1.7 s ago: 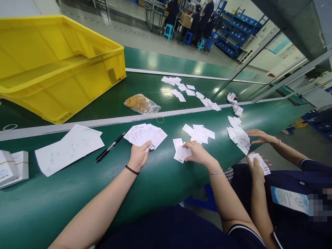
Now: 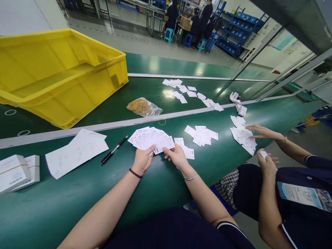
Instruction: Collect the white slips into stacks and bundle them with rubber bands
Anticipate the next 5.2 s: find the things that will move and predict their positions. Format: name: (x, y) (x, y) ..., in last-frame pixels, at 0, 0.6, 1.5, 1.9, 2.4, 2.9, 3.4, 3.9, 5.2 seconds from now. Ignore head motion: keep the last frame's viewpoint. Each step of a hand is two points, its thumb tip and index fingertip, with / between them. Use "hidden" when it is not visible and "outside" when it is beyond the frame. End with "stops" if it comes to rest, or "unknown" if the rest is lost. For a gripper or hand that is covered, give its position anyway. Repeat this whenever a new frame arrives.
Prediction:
fanned stack of white slips: (150, 139) (149, 139) (149, 139) (148, 139) (150, 140) (147, 138) (151, 140) (158, 152) (157, 153)
white printed slip: (179, 142) (179, 142) (179, 142) (179, 142) (179, 142) (181, 148) (170, 144) hidden hidden
white printed slip: hidden (179, 153) (179, 153) (178, 152) (166, 144) hidden hidden hidden hidden
left hand: (156, 144)/(149, 133) (155, 143)/(147, 133) (155, 144)/(150, 134) (154, 142)/(148, 132) (155, 144)/(149, 133) (152, 142)/(146, 133) (158, 146)/(155, 137) (159, 156)/(163, 142) (165, 153)/(165, 149)
right hand: (161, 148)/(165, 147) (188, 161)/(191, 153) (159, 142)/(154, 148) (178, 155)/(186, 144) (166, 143)/(168, 145) (180, 156)/(180, 143) (162, 140)/(166, 138) (160, 148)/(159, 137) (193, 138)/(194, 134)

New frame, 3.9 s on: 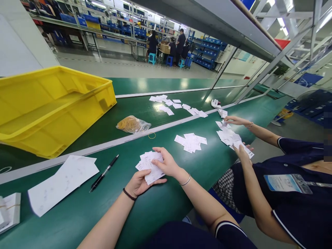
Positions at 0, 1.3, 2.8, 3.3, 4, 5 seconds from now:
left hand: (152, 169)/(155, 155) (158, 166)/(158, 162) (160, 170)/(159, 164) (155, 164)/(155, 159) (153, 161)/(152, 156) (157, 165)/(155, 161)
right hand: (151, 162)/(150, 151) (183, 147)/(184, 143) (158, 159)/(158, 161) (184, 143)/(185, 139) (194, 153)/(198, 146) (191, 163)/(189, 159)

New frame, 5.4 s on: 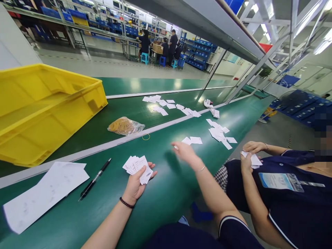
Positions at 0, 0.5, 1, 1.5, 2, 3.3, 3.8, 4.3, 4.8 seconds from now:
fanned stack of white slips: (137, 168) (138, 169) (146, 172) (138, 169) (150, 175) (144, 174) (150, 171) (153, 169) (138, 166)
white printed slip: (196, 140) (196, 140) (196, 140) (196, 140) (196, 140) (154, 168) hidden hidden hidden
white printed slip: (187, 141) (189, 162) (182, 170) hidden hidden hidden hidden hidden hidden
white printed slip: hidden (181, 154) (181, 154) (181, 155) (168, 169) hidden hidden hidden hidden
left hand: (147, 166)/(147, 163) (147, 165)/(147, 163) (156, 171)/(154, 166) (147, 165)/(146, 162) (158, 172)/(158, 170) (156, 170)/(153, 166) (156, 175)/(155, 162) (157, 172)/(151, 153) (148, 167)/(135, 152)
right hand: (174, 151)/(169, 147) (185, 173)/(189, 157) (187, 174)/(181, 170) (173, 181)/(175, 158) (175, 181)/(168, 174) (162, 175)/(159, 172) (148, 182)/(152, 165) (149, 178)/(147, 165) (156, 168)/(161, 152)

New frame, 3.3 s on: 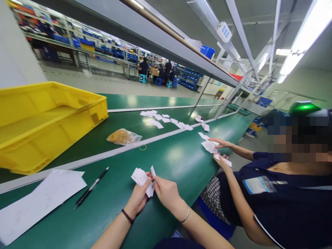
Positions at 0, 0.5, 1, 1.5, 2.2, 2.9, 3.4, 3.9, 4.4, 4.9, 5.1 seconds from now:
fanned stack of white slips: (143, 181) (148, 177) (151, 176) (138, 173) (151, 128) stops
left hand: (154, 176)/(151, 173) (154, 182)/(153, 169) (154, 180)/(149, 161) (147, 172)/(136, 159) (152, 124)/(146, 124) (149, 122)/(145, 123) (153, 123)/(151, 126) (150, 125)/(148, 126) (149, 125)/(147, 126) (151, 126)/(150, 127) (149, 124)/(149, 125)
right hand: (159, 182)/(156, 180) (147, 188)/(151, 169) (147, 184)/(146, 171) (154, 175)/(159, 160) (162, 123)/(161, 122) (154, 122)/(155, 124) (159, 120)/(161, 122) (155, 124)/(157, 121) (157, 126)/(155, 121) (148, 114)/(149, 113) (148, 115)/(149, 113)

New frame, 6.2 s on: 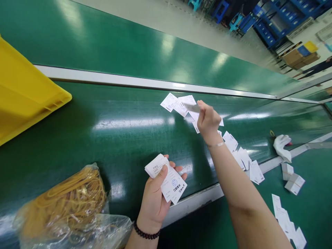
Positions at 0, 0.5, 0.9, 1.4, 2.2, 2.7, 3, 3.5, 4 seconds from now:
fanned stack of white slips: (165, 178) (163, 177) (163, 176) (159, 174) (161, 175) (159, 174) (160, 174) (170, 175) (166, 173)
left hand: (167, 164)/(167, 158) (167, 164)/(163, 157) (166, 163)/(163, 157) (166, 164)/(161, 156) (171, 166)/(165, 158) (168, 165)/(162, 158) (170, 165)/(164, 158) (182, 173)/(179, 163) (175, 168)/(171, 159)
right hand: (201, 111)/(194, 109) (192, 115)/(203, 104) (195, 116)/(193, 121) (199, 138)/(198, 133) (201, 131)/(203, 132) (184, 104)/(193, 97) (181, 106)/(192, 96) (172, 131)/(171, 125) (183, 99)/(190, 94)

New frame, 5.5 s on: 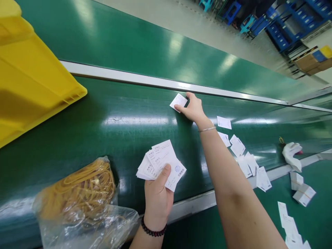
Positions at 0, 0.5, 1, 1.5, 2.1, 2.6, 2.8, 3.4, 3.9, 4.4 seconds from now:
white printed slip: (178, 103) (179, 156) hidden hidden hidden hidden hidden hidden hidden hidden
white printed slip: hidden (207, 128) (206, 128) (207, 130) (192, 165) hidden hidden hidden hidden hidden
white printed slip: hidden hidden hidden hidden (200, 121) (191, 119) (177, 126) (169, 129) (181, 161) hidden
left hand: (168, 161)/(154, 151) (169, 161)/(157, 149) (172, 164)/(159, 151) (172, 163)/(159, 150) (180, 165)/(165, 150) (174, 165)/(159, 149) (174, 164)/(160, 150) (167, 162)/(153, 148) (175, 163)/(160, 147) (180, 164)/(162, 147)
right hand: (176, 106)/(183, 96) (178, 148)/(179, 146) (199, 128)/(213, 121) (200, 131)/(212, 117) (192, 142)/(188, 139) (190, 128)/(196, 121) (193, 125)/(200, 117) (170, 135)/(176, 123) (184, 145)/(186, 143) (215, 119)/(225, 118)

